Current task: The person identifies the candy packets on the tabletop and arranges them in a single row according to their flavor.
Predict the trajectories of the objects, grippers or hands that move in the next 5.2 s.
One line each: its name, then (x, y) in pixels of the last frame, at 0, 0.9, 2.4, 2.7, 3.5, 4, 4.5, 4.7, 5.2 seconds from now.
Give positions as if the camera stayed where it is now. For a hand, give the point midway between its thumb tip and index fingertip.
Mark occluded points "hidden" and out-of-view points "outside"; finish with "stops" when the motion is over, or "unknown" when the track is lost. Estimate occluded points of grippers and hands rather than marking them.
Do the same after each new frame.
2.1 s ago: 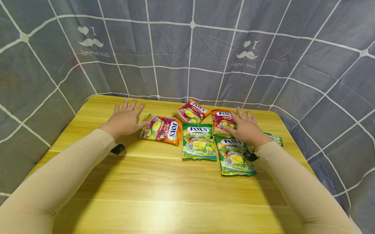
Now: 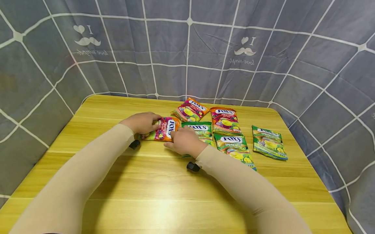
red Fox's Fruits candy packet: (162, 129) (144, 132) (104, 136) (101, 136) stops
left hand: (159, 122) (136, 127) (92, 136) (89, 135) stops
right hand: (165, 141) (152, 141) (111, 139) (107, 138) (106, 138) (106, 139) (107, 138) (107, 138) (111, 135)

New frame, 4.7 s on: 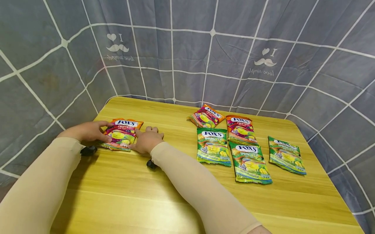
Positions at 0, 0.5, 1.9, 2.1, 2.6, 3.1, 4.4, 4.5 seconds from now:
red Fox's Fruits candy packet: (122, 135) (129, 130) stops
red Fox's Fruits candy packet: (206, 117) (206, 117) (206, 117) (206, 117) (207, 116) (207, 117) (198, 115) (196, 115)
left hand: (110, 134) (110, 134) (182, 117) (186, 116) (197, 117) (197, 116) (188, 111) (187, 111)
right hand: (128, 138) (133, 135) (184, 127) (188, 126) (210, 118) (212, 120) (202, 116) (200, 115)

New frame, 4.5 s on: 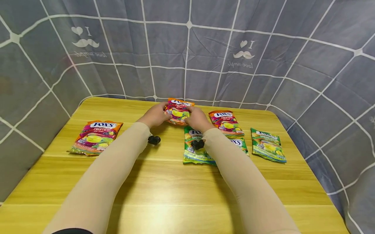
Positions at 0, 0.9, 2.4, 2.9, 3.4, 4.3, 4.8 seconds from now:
red Fox's Fruits candy packet: (178, 112) (156, 123) (136, 138) stops
left hand: (168, 109) (146, 120) (126, 138) (124, 139) stops
right hand: (182, 113) (160, 123) (144, 139) (142, 140) stops

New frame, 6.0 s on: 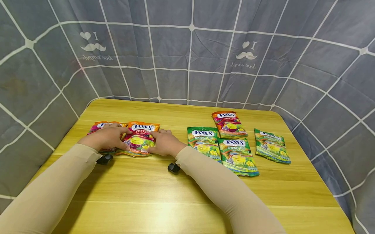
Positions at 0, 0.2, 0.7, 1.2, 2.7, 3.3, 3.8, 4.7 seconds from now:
red Fox's Fruits candy packet: (139, 138) (140, 139) (146, 132) stops
red Fox's Fruits candy packet: (229, 124) (229, 124) (229, 124) (229, 124) (230, 123) (231, 122) (232, 120) (220, 116)
left hand: (129, 141) (129, 141) (143, 128) (176, 121) (225, 130) (225, 127) (224, 121) (209, 115)
right hand: (146, 141) (146, 141) (161, 131) (202, 119) (234, 124) (237, 123) (239, 119) (226, 117)

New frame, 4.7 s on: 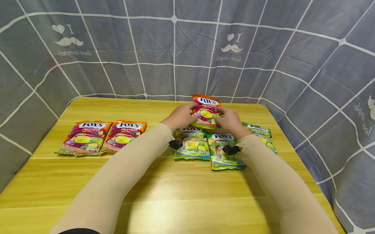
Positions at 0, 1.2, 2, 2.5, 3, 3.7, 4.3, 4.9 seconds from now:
red Fox's Fruits candy packet: (206, 112) (158, 129) (161, 136) stops
left hand: (196, 111) (152, 128) (153, 136) (154, 138) (154, 139) unknown
right hand: (214, 112) (169, 129) (171, 137) (170, 137) stops

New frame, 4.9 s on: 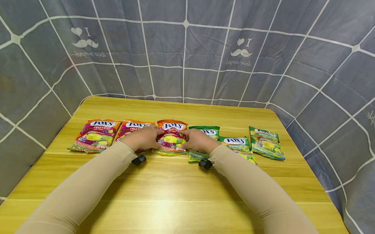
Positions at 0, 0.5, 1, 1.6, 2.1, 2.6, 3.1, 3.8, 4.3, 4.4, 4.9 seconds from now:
red Fox's Fruits candy packet: (171, 137) (172, 137) (172, 137) (173, 130) stops
right hand: (177, 140) (177, 140) (177, 140) (179, 139) (199, 131) (211, 142) stops

